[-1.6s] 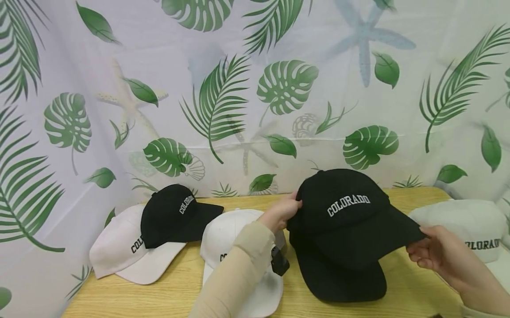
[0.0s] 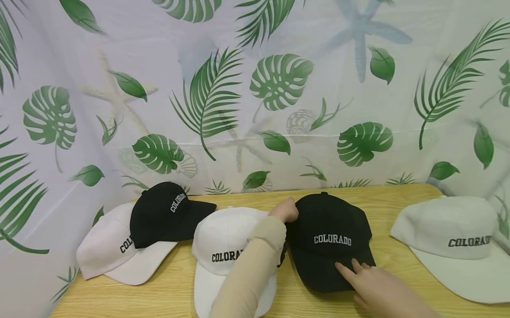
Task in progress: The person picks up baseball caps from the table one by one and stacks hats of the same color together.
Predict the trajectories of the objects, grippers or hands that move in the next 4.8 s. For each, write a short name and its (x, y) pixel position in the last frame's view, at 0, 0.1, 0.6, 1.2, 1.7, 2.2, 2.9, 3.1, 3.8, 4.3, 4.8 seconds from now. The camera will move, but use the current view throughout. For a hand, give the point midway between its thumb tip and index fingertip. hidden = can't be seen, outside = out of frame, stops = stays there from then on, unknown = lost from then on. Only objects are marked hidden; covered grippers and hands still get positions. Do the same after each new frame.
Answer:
black Colorado baseball cap: (330, 240) (330, 241) (329, 249) (330, 255) (332, 262) (339, 264) (333, 254) stops
left hand: (299, 203) (298, 204) (317, 196) (319, 198) (324, 203) (320, 210) (311, 202) (309, 201) (318, 209) (318, 210) (311, 212)
right hand: (346, 272) (346, 272) (343, 283) (362, 220) (362, 225) (367, 223) (345, 248) (337, 260) stops

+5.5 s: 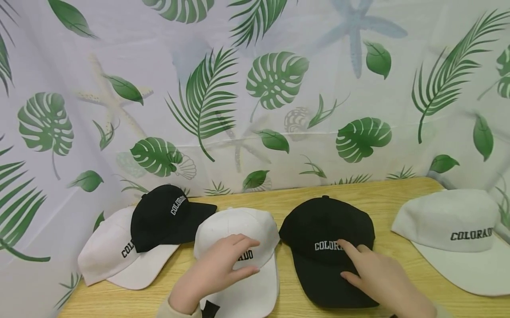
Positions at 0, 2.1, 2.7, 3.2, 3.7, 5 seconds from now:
white Colorado baseball cap: (456, 236) hidden (424, 201) (336, 208) (240, 231) (232, 259)
left hand: (268, 248) (232, 281) (232, 276) (227, 269) (208, 237) (203, 251)

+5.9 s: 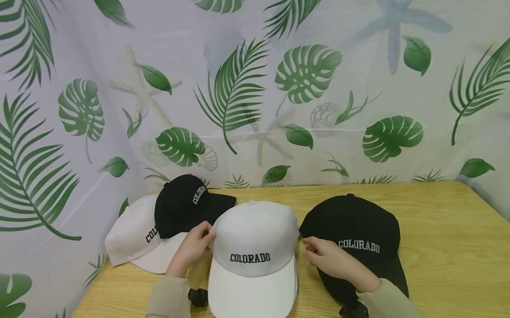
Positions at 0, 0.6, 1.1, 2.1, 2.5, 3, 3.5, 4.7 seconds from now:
left hand: (226, 229) (226, 234) (224, 234) (223, 231) (224, 231) (224, 233) (229, 256) (229, 209)
right hand: (304, 240) (297, 227) (299, 225) (292, 214) (292, 213) (293, 212) (297, 230) (281, 282)

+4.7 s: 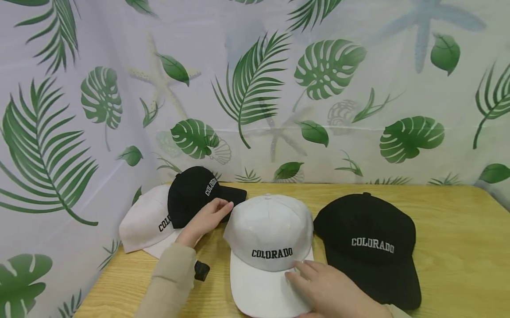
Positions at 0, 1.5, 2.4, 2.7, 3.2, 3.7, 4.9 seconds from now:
white Colorado baseball cap: (271, 254) (270, 243) (270, 247) (270, 248) (270, 249) (271, 245) (272, 252)
left hand: (242, 204) (249, 216) (248, 258) (246, 258) (243, 232) (258, 222) (248, 220)
right hand: (294, 278) (303, 265) (309, 247) (308, 250) (305, 239) (292, 222) (295, 227)

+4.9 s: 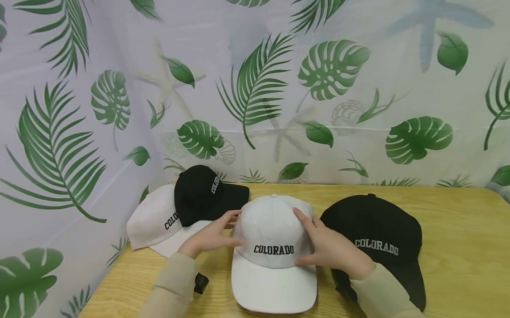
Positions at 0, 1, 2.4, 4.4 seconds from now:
black Colorado baseball cap: (206, 195) (202, 195) (206, 173) (385, 242)
left hand: (252, 220) (236, 204) (225, 198) (350, 262)
right hand: (298, 227) (319, 227) (330, 217) unknown

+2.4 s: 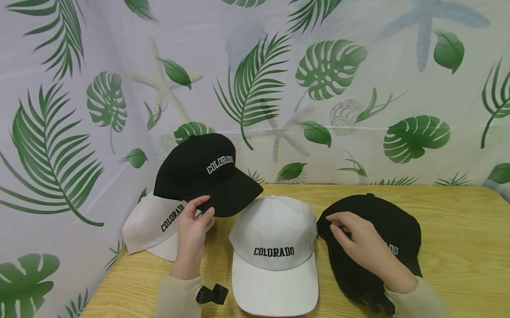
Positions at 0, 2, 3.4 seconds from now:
black Colorado baseball cap: (204, 175) (384, 242) (380, 249)
left hand: (224, 199) (349, 262) (354, 264)

